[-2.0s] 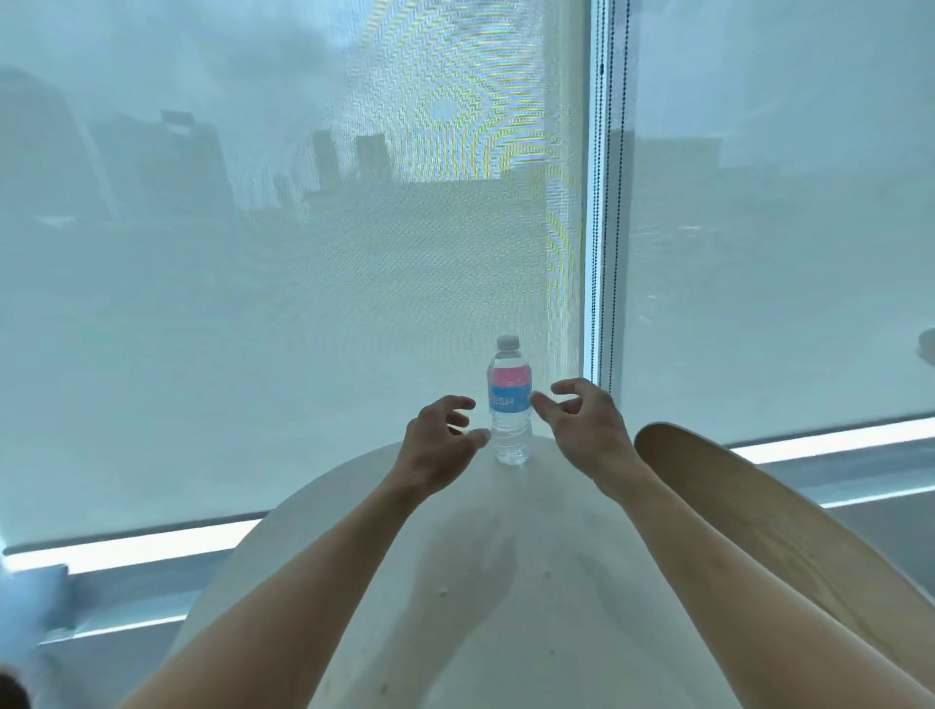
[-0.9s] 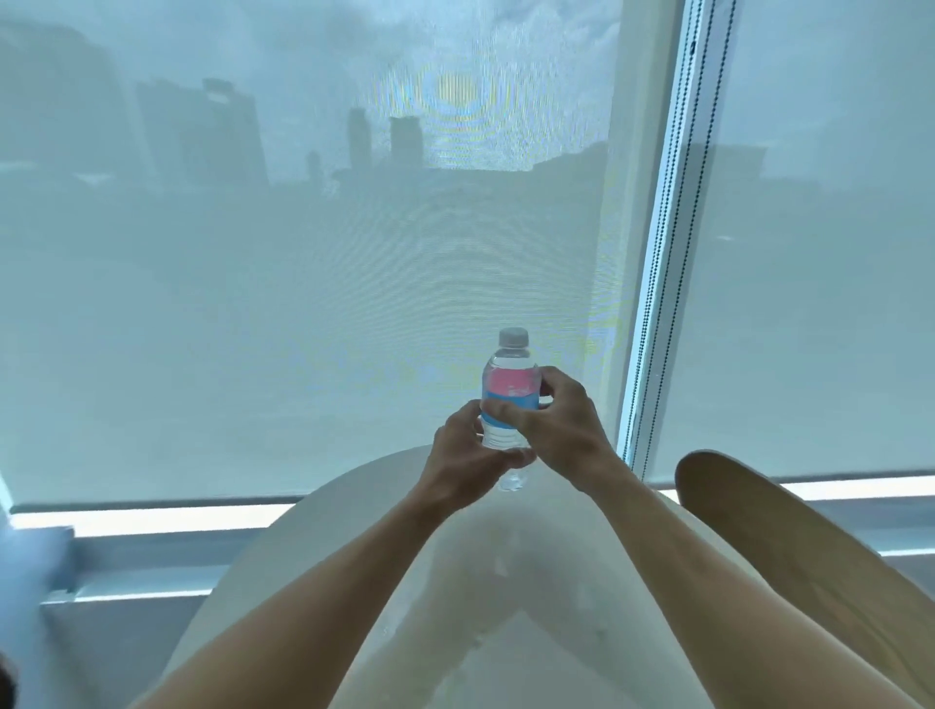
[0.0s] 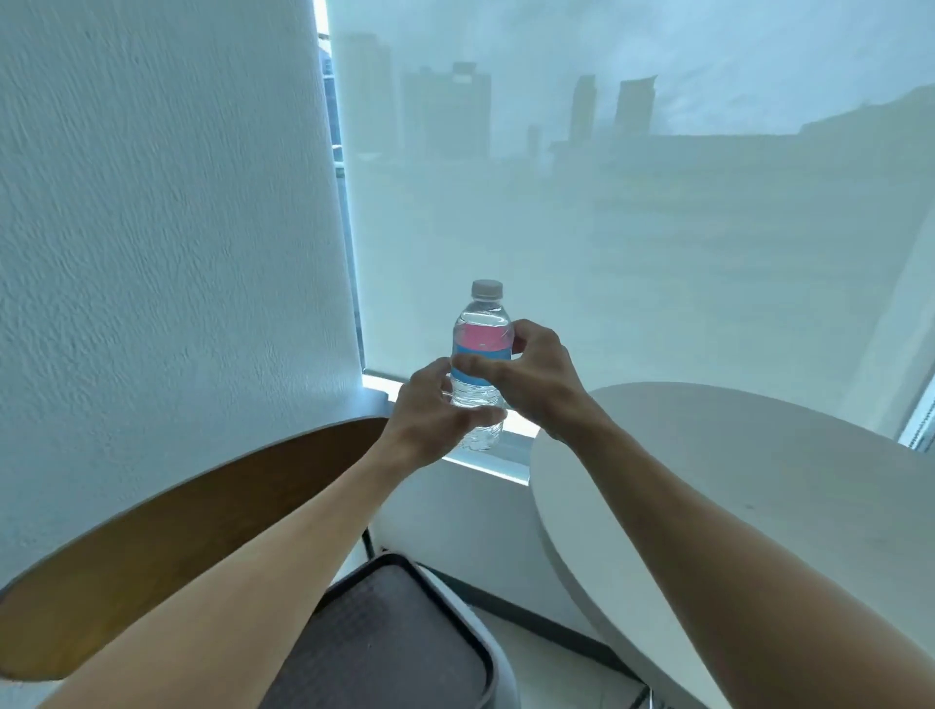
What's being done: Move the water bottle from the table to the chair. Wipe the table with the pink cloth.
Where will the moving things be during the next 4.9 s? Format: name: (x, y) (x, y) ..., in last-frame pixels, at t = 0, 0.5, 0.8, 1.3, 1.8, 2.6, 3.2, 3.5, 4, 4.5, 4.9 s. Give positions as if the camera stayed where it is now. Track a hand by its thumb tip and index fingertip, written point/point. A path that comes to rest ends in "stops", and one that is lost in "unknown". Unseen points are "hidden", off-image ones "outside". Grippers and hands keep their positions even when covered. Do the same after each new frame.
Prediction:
clear plastic water bottle: (482, 364) (295, 491) (242, 556) (214, 623) (219, 653) stops
pink cloth: hidden outside outside outside outside outside outside outside outside outside (296, 682)
left hand: (506, 411)/(482, 368) (329, 534)/(310, 495) (282, 596)/(260, 556) (212, 675)/(187, 632) outside/(175, 673) (207, 704)/(182, 673) (206, 707)/(181, 673) outside outside outside (263, 678)/(249, 668)
right hand: (458, 359)/(479, 341) (275, 496)/(301, 471) (224, 564)/(255, 528) (219, 639)/(235, 600) (222, 683)/(238, 639) (239, 688)/(252, 648) (239, 698)/(251, 642) outside outside outside (335, 680)/(350, 671)

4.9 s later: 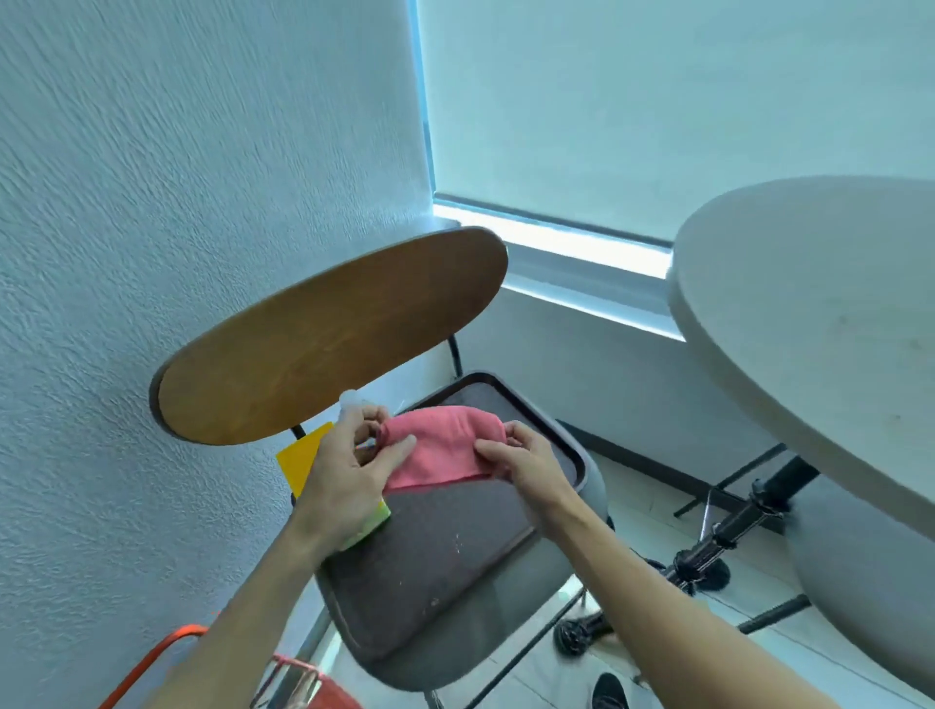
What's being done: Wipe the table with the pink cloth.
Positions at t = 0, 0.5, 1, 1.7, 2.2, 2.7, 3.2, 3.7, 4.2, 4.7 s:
pink cloth: (440, 446) (605, 168) outside outside outside (931, 210) outside outside (894, 176) (787, 212)
left hand: (410, 440)/(399, 430) (562, 111)/(559, 91) (847, 16)/outside outside (905, 188)/(910, 192) (837, 191)/(847, 201) (843, 167)/(864, 189) (845, 204)/(862, 214) (839, 167)/(859, 185) (796, 152)/(819, 164)
right hand: (469, 449)/(481, 444) (631, 215)/(651, 216) outside outside outside (934, 220)/(905, 205) outside outside (905, 182)/(889, 191) (786, 216)/(766, 221)

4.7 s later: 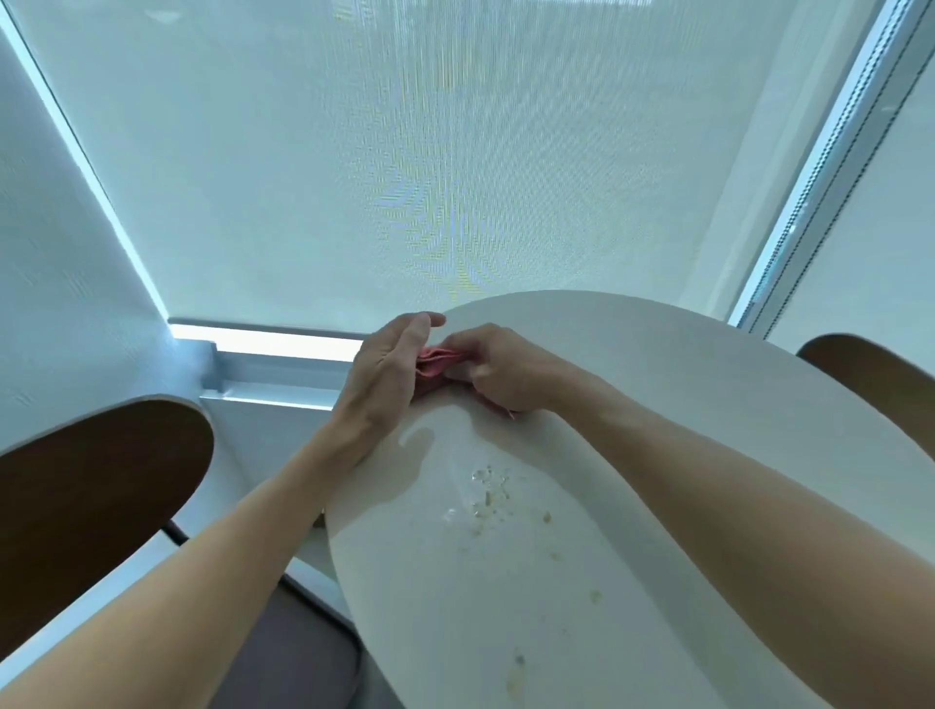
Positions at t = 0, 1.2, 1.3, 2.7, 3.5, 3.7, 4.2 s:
pink cloth: (437, 368) (440, 482) (445, 502) (604, 670) (624, 314) (620, 311) (478, 400)
left hand: (420, 316)/(449, 321) (407, 504)/(444, 421) (415, 527)/(448, 435) (444, 434)/(479, 423) (458, 440)/(477, 433) (453, 438)/(474, 431) (445, 448)/(468, 429)
right hand: (446, 365)/(431, 371) (676, 403)/(653, 388) (699, 390)/(672, 381) (666, 647)/(542, 591) (633, 295)/(606, 296) (641, 305)/(628, 313) (526, 394)/(474, 374)

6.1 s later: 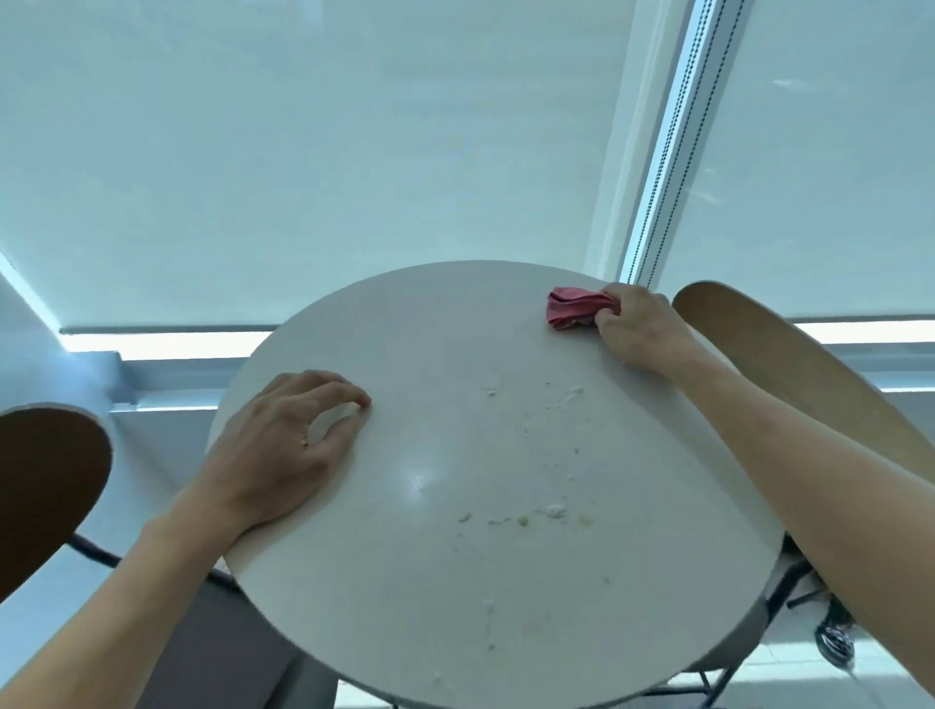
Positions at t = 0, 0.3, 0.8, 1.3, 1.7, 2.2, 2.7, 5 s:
pink cloth: (581, 307) (518, 344) (460, 409) (704, 380) (635, 442) (642, 422) (605, 358) (654, 454)
left hand: (360, 407)/(375, 401) (348, 408)/(369, 397) (381, 402)/(406, 398) (394, 402)/(420, 398) (388, 409)/(421, 397) (367, 455)/(382, 420) (347, 456)/(363, 403) (317, 442)/(348, 427)
right hand: (607, 313)/(595, 317) (545, 342)/(529, 346) (486, 409)/(461, 416) (739, 383)/(697, 371) (681, 445)/(646, 417) (670, 423)/(633, 397) (633, 366)/(623, 359) (720, 474)/(657, 432)

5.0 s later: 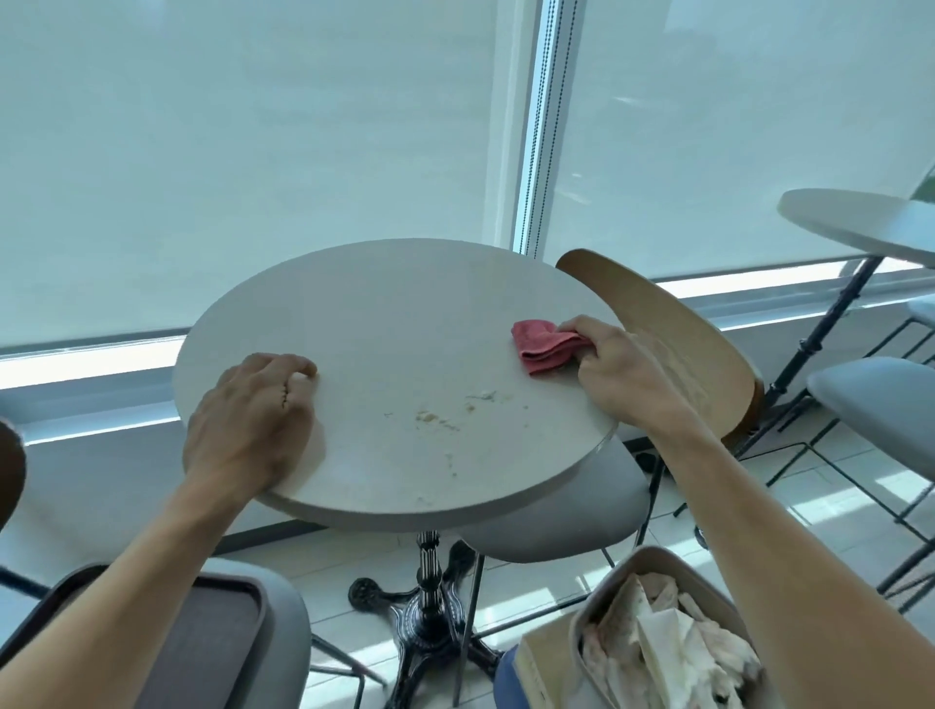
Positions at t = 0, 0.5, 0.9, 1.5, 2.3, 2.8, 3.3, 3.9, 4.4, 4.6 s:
pink cloth: (549, 345) (471, 391) (434, 391) (416, 322) (364, 449) (375, 513) (455, 389) (465, 400) (380, 474) (376, 497)
food crumbs: (450, 415) (429, 419) (397, 456) (397, 456) hidden hidden (422, 567) (419, 568) (422, 568) (425, 572)
left hand: (290, 368)/(311, 362) (286, 374)/(315, 368) (318, 409)/(354, 387) (410, 550)/(467, 577) (439, 529)/(505, 529) (466, 525)/(497, 512) (426, 509)/(498, 525) (421, 498)/(497, 520) (446, 514)/(494, 518) (442, 491)/(493, 518)
right hand: (592, 348)/(550, 331) (509, 414)/(489, 365) (484, 406)/(449, 354) (453, 321)/(418, 306) (410, 421)/(360, 428) (427, 472)/(373, 479) (486, 373)/(450, 360) (500, 386)/(469, 368) (424, 447)/(384, 430) (426, 461)/(378, 454)

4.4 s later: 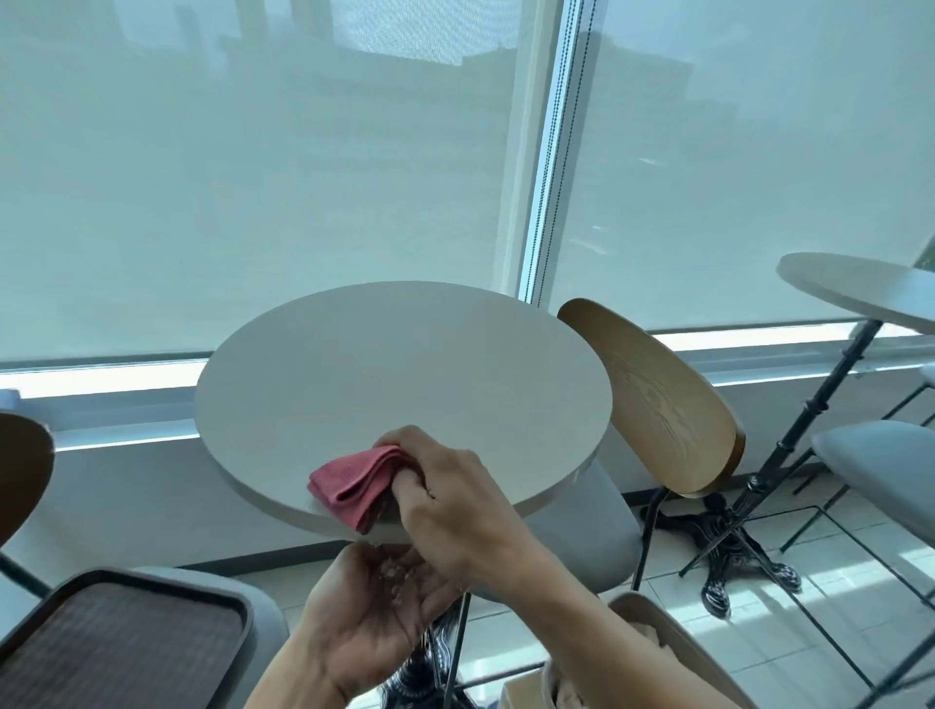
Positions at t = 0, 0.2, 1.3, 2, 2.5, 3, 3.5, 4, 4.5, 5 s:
pink cloth: (362, 484) (356, 504) (234, 431) (357, 530) (464, 588) (656, 674) (702, 669) (694, 664) (716, 670) (682, 675)
food crumbs: (394, 577) (395, 579) (342, 578) hidden hidden (606, 686) hidden hidden hidden hidden
left hand: (422, 530)/(465, 536) (418, 506)/(462, 535) (375, 537)/(430, 537) (400, 523)/(456, 544) unknown
right hand: (403, 462)/(370, 445) (403, 475)/(362, 466) (277, 409)/(233, 409) (396, 496)/(353, 506) (511, 569)/(464, 538) (699, 695)/(666, 664) (743, 685)/(713, 639) (732, 693)/(709, 642) outside/(711, 634) outside

